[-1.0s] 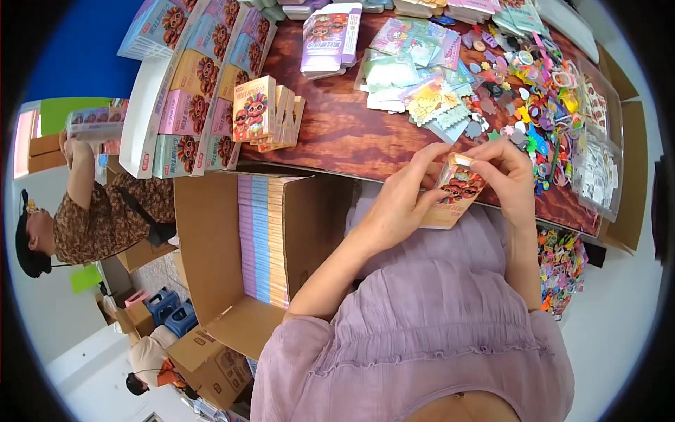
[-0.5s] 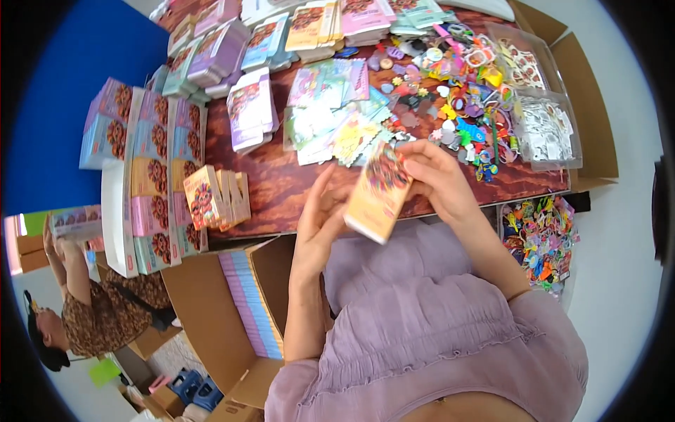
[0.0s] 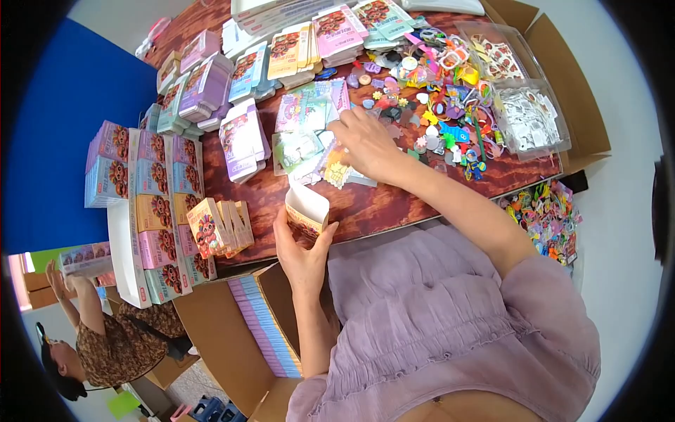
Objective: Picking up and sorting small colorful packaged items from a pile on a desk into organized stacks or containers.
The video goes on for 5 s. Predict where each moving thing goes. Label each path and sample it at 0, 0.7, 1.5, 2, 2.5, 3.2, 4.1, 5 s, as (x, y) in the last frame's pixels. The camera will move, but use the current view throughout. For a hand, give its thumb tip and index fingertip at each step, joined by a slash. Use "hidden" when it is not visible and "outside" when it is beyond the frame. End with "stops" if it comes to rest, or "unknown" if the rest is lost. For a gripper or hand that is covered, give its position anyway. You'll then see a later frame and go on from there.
orange cartoon-printed carton: (306, 216) (346, 223) (340, 215) (377, 202) (363, 202) (388, 191) (388, 193) (372, 194)
yellow scalloped packet: (336, 169) (364, 215) hidden hidden hidden hidden hidden hidden
small dark plastic trinket: hidden hidden (440, 140) (394, 188) hidden hidden hidden hidden
small silver-white sachet: hidden hidden hidden hidden hidden hidden (532, 99) (388, 171)
left hand: (334, 226)/(290, 205) (351, 240)/(325, 202) (357, 230)/(326, 197) (387, 218)/(359, 181) (389, 209)/(350, 180) (403, 212)/(379, 172) (402, 214)/(376, 175) (390, 207)/(352, 181)
right hand: (342, 156)/(334, 128) (367, 203)/(374, 193) (433, 137)/(436, 134) (393, 178)/(392, 173) (387, 183)/(388, 171) (532, 137)/(537, 135) (535, 97)/(535, 98) (397, 165)/(396, 152)

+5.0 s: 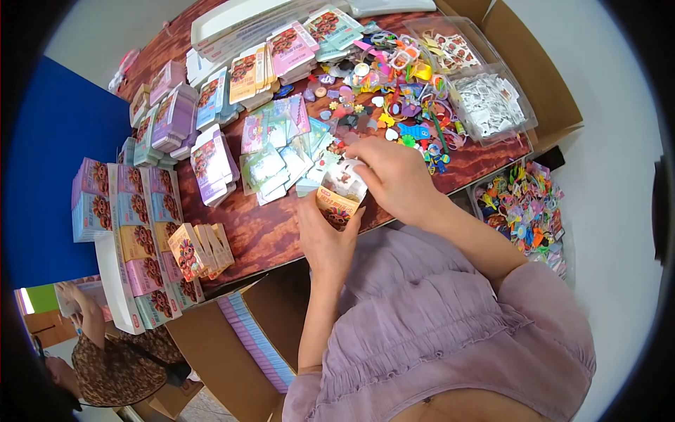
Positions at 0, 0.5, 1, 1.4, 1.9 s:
orange cartoon-printed carton: (339, 200) (327, 204) (348, 225) stops
left hand: (358, 212)/(317, 191) (348, 207)/(303, 191) (338, 226)/(323, 201) (339, 229)/(311, 202) (340, 233)/(319, 206)
right hand: (355, 169)/(352, 156) (349, 196)/(348, 184) (356, 196)/(350, 194) (346, 204)/(347, 202) (359, 210)/(348, 204)

